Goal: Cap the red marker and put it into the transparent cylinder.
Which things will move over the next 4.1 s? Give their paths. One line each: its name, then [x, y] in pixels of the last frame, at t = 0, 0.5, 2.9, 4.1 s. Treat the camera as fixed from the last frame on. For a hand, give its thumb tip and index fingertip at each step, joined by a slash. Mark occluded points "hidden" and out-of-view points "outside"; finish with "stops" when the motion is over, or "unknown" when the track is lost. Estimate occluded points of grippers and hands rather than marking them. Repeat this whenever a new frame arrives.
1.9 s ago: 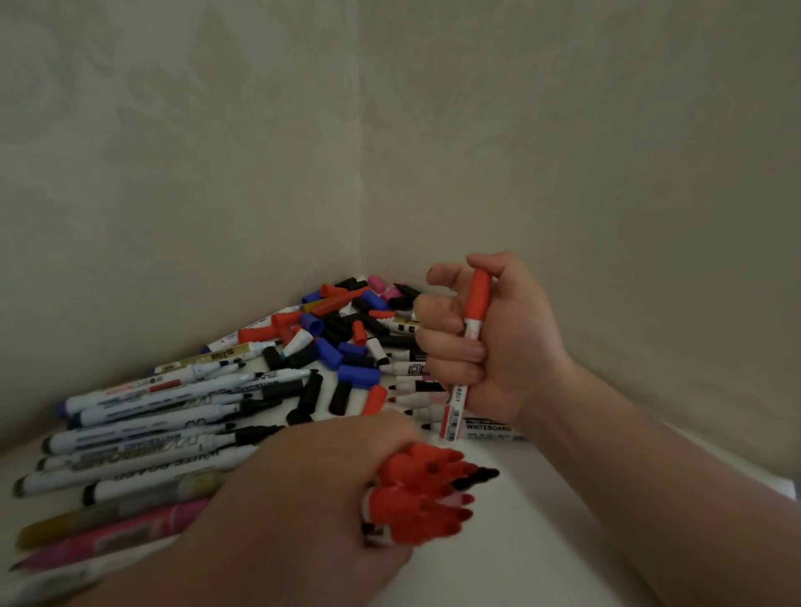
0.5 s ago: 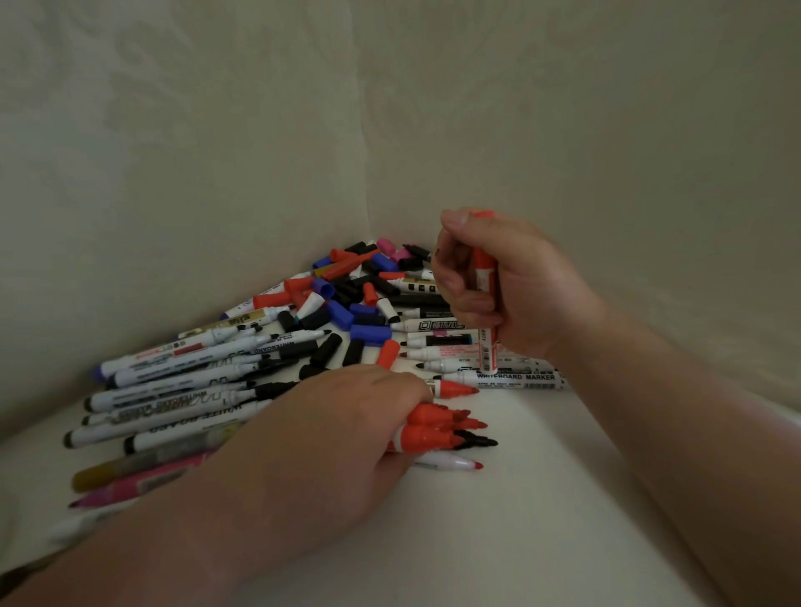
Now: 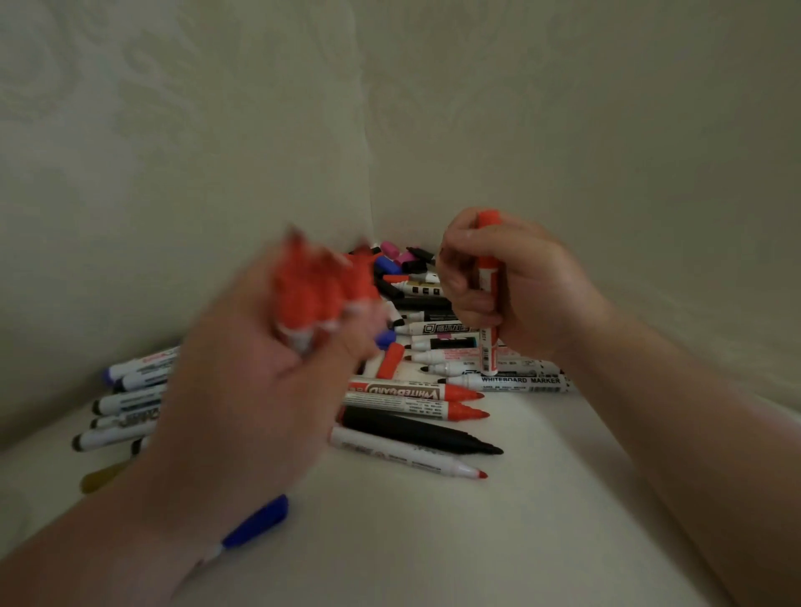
red whiteboard marker: [488, 294] [498, 273] outside outside
bunch of uncapped red markers: [323, 307] [385, 483] hidden [335, 419]
red marker cap: [390, 362] [390, 362] hidden [371, 285]
left hand: [390, 312]/[378, 295] [466, 535]/[461, 446] unknown
right hand: [449, 247]/[455, 259] [446, 237]/[430, 237] unknown

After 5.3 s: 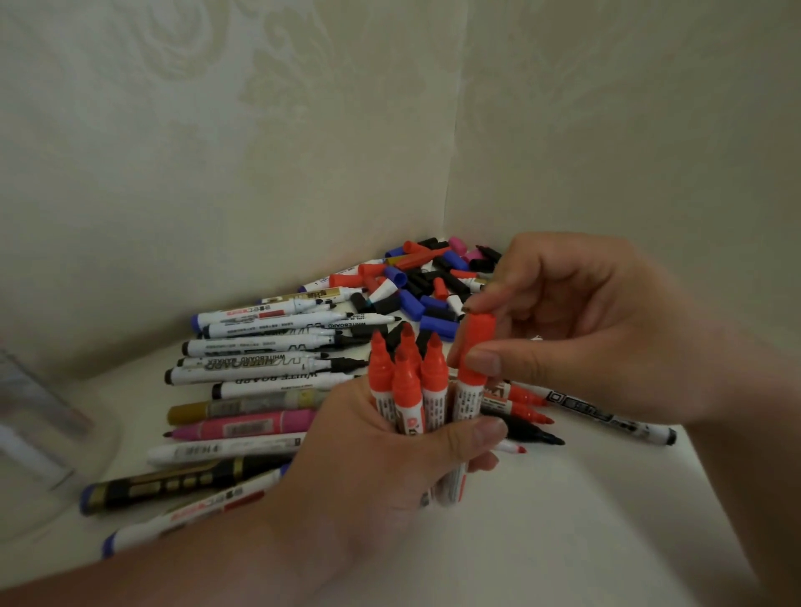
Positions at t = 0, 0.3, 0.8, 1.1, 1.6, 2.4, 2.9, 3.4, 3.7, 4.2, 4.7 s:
bunch of uncapped red markers: [416, 407] [383, 369] outside [18, 440] [23, 421] [445, 404] [431, 395] [430, 388] [422, 390] [413, 393] [409, 394]
red whiteboard marker: [464, 411] [449, 369] [228, 17] outside [28, 424] [28, 424] [28, 424] hidden hidden hidden hidden
red marker cap: [477, 340] [445, 271] hidden hidden outside hidden hidden hidden hidden hidden hidden
red whiteboard marker: hidden hidden hidden hidden hidden [507, 395] [493, 382] [484, 391] [485, 382] [481, 385] [475, 387]
red marker cap: hidden hidden hidden hidden hidden hidden [481, 194] [514, 268] [500, 320] [497, 326] [487, 329]
left hand: [498, 437]/[495, 410] [480, 366]/[471, 334] [26, 404]/[71, 391] [86, 403]/[108, 413] [118, 399]/[136, 362] [539, 431]/[486, 392] [520, 429]/[489, 376] [515, 407]/[510, 395] [512, 401]/[509, 397] [505, 403]/[496, 389] [509, 409]/[494, 385]
right hand: [477, 352]/[474, 311] [449, 315]/[433, 230] unknown

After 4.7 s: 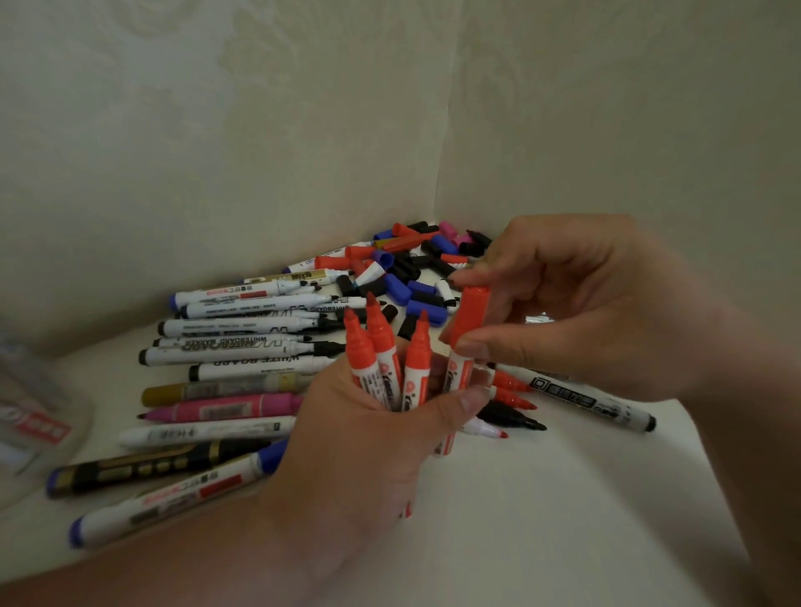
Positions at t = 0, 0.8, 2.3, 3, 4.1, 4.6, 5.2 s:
bunch of uncapped red markers: [390, 378] outside [440, 400] [423, 370] stops
red whiteboard marker: [458, 372] outside hidden hidden hidden hidden hidden
red marker cap: hidden hidden hidden hidden [507, 257] [481, 282] [547, 279]
red whiteboard marker: hidden outside [480, 392] [458, 358] [455, 366] [457, 364] [450, 367]
left hand: [492, 395]/[478, 371] outside [510, 397]/[497, 382] [469, 374]/[473, 336] [472, 376]/[484, 340] [468, 383]/[484, 340] [464, 375]/[478, 344]

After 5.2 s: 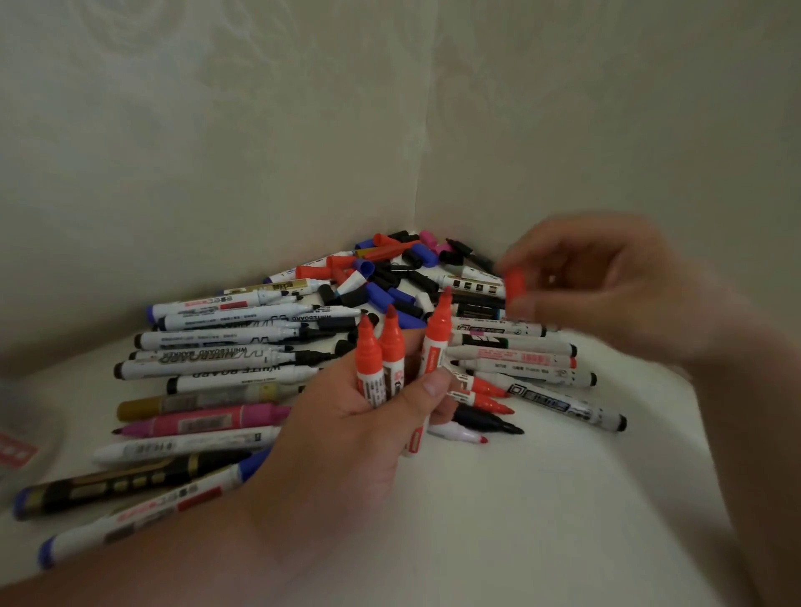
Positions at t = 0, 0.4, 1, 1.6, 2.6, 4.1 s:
bunch of uncapped red markers: [398, 375] [399, 375] [395, 372] [384, 359] [388, 357] [379, 369]
red marker cap: [514, 285] [527, 395] [542, 442] stops
red whiteboard marker: [428, 372] [429, 370] [422, 365] [411, 350] [414, 350] [419, 353]
left hand: [442, 379]/[455, 349] [434, 388]/[447, 340] [433, 372]/[454, 339] [415, 357]/[422, 330] [420, 355]/[422, 321] [427, 359]/[444, 338]
right hand: [504, 303]/[495, 274] [522, 417]/[537, 394] [500, 372]/[525, 355] [382, 232]/[356, 234] [401, 234]/[398, 230] [424, 278]/[445, 257]

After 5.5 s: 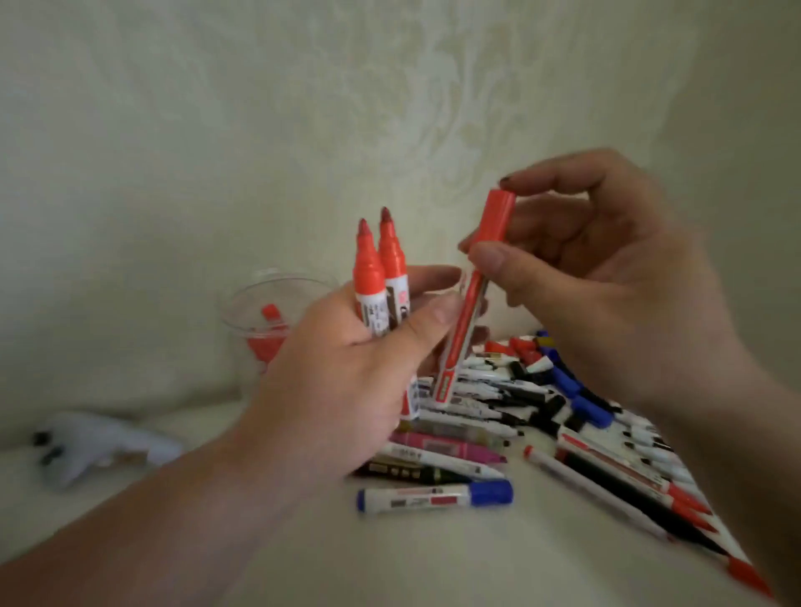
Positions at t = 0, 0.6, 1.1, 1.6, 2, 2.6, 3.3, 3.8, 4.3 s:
bunch of uncapped red markers: [386, 307] [275, 378] [527, 359] [652, 488] [638, 469] [624, 448] [634, 449] [626, 450] [622, 450]
red whiteboard marker: [472, 297] [262, 322] hidden hidden hidden hidden hidden hidden hidden
red marker cap: [496, 215] [261, 311] hidden hidden hidden hidden hidden hidden hidden
red marker cap: hidden hidden hidden hidden hidden [610, 296] [683, 407] [672, 416] [656, 415]
left hand: [459, 304]/[471, 272] [317, 373]/[312, 393] [552, 365]/[561, 363] [708, 497]/[706, 465] [695, 480]/[696, 446] [673, 472]/[687, 427] [677, 463]/[693, 465] [673, 459]/[685, 451] [663, 463]/[677, 471]
right hand: [472, 246]/[508, 186] [301, 216]/[307, 207] [583, 301]/[585, 302] [616, 359]/[609, 357] [610, 325]/[591, 324] [605, 290]/[597, 294] [686, 418]/[661, 409] [663, 420]/[654, 416] [646, 428]/[645, 426]

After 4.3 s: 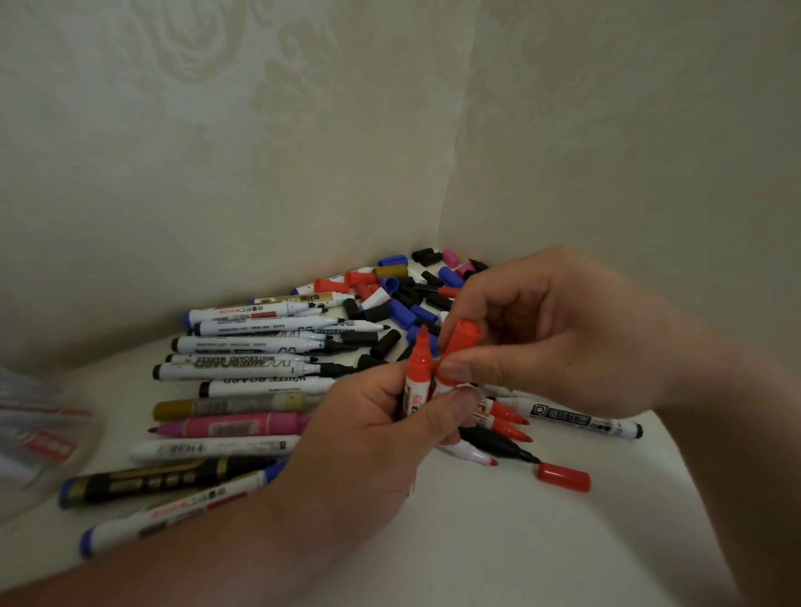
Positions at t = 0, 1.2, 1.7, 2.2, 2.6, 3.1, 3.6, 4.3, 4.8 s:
bunch of uncapped red markers: [425, 394] [418, 382] [412, 384] [422, 397] [393, 377] [401, 387] [404, 389] [465, 436] [450, 394]
red marker cap: [461, 344] [458, 336] [454, 330] [462, 335] [516, 335] hidden hidden [543, 399] [570, 285]
pair of uncapped red markers: [486, 413] [486, 413] [486, 413] [486, 413] [486, 413] [486, 413] [458, 385] [533, 444] [503, 402]
left hand: [465, 402]/[483, 406] [468, 366]/[465, 403] [447, 368]/[446, 414] [477, 372]/[470, 408] [438, 343]/[444, 357] [450, 377]/[456, 394] [446, 375]/[460, 392] [538, 476]/[531, 420] [486, 419]/[450, 409]
right hand: [447, 364]/[452, 359] [460, 338]/[446, 344] [446, 327]/[438, 341] [457, 332]/[453, 342] [504, 349]/[491, 358] [465, 417]/[479, 396] [463, 395]/[488, 392] [513, 462]/[547, 460] [570, 303]/[523, 292]

